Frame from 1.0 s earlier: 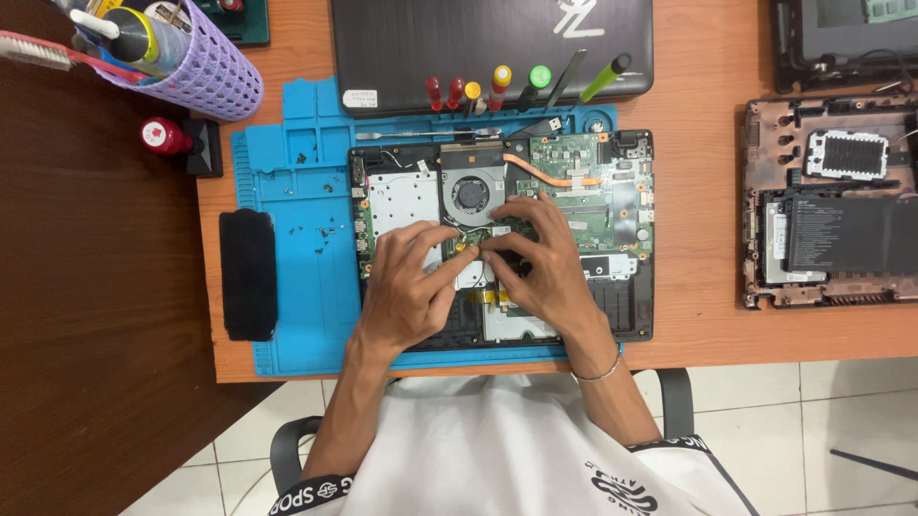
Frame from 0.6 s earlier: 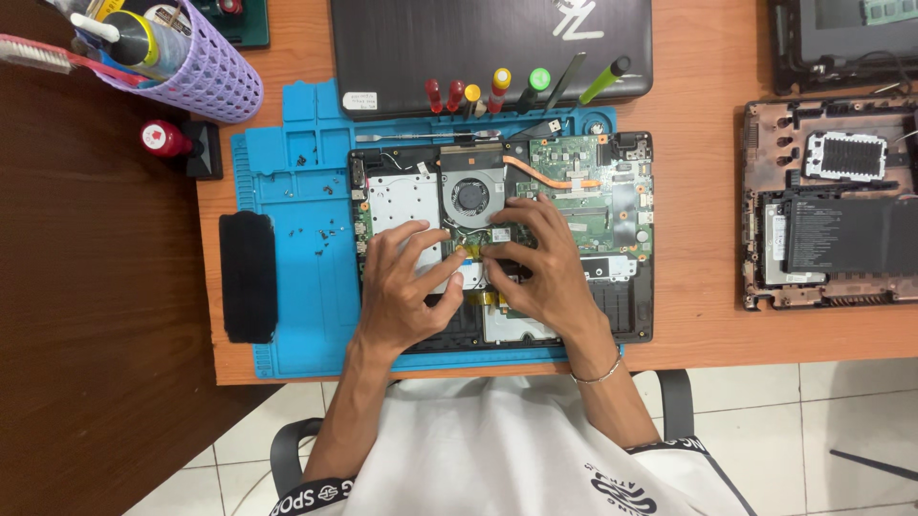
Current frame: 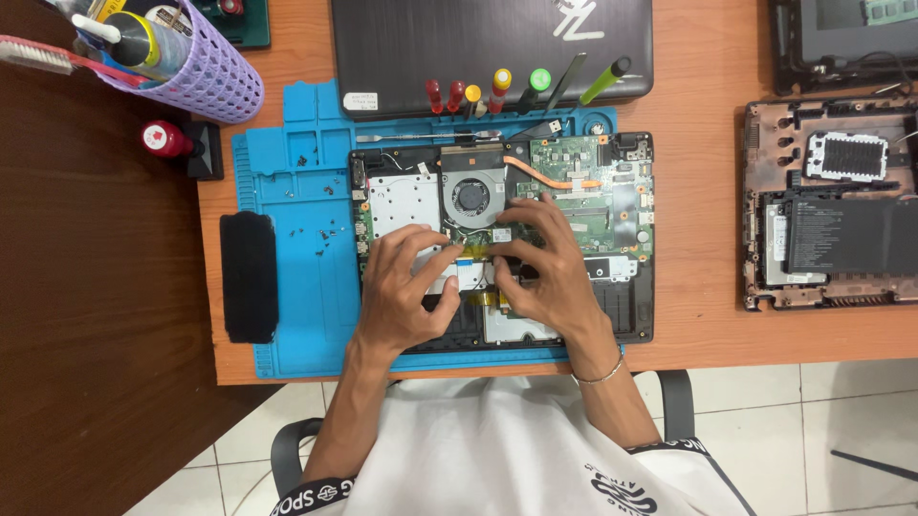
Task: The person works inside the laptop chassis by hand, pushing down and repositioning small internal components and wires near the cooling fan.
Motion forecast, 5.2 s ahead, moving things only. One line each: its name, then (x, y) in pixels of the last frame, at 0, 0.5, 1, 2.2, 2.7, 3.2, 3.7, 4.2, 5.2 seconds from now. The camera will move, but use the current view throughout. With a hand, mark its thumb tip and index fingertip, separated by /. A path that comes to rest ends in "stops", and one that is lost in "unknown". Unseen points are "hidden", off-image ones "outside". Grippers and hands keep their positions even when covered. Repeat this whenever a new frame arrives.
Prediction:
right hand: (501, 263)/(491, 254) (503, 268)/(483, 255) (503, 265)/(485, 254) (514, 281)/(483, 253) (512, 282)/(481, 252) (513, 283)/(482, 251) (513, 281)/(487, 256) (518, 281)/(487, 262) (516, 270)/(501, 248)

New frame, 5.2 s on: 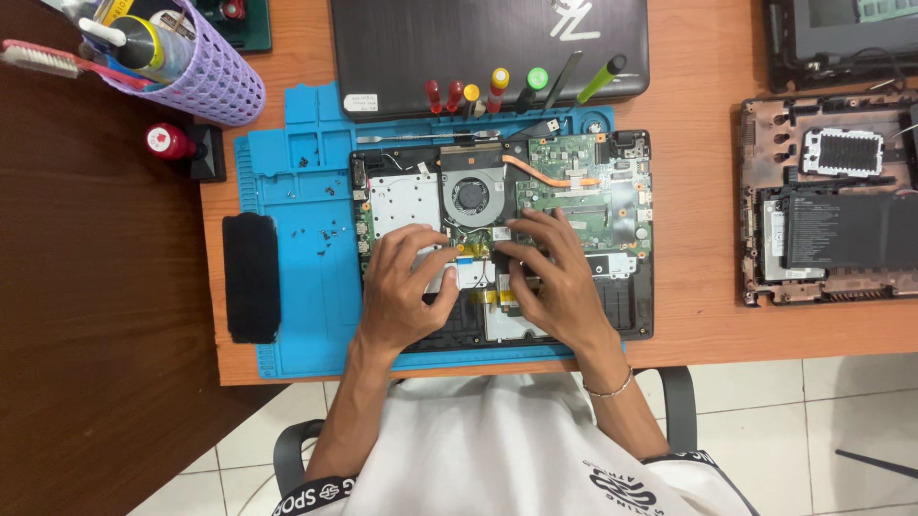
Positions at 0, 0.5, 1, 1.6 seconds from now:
right hand: (515, 269)/(500, 247) (507, 282)/(491, 267) (504, 281)/(489, 261) (502, 278)/(489, 253)

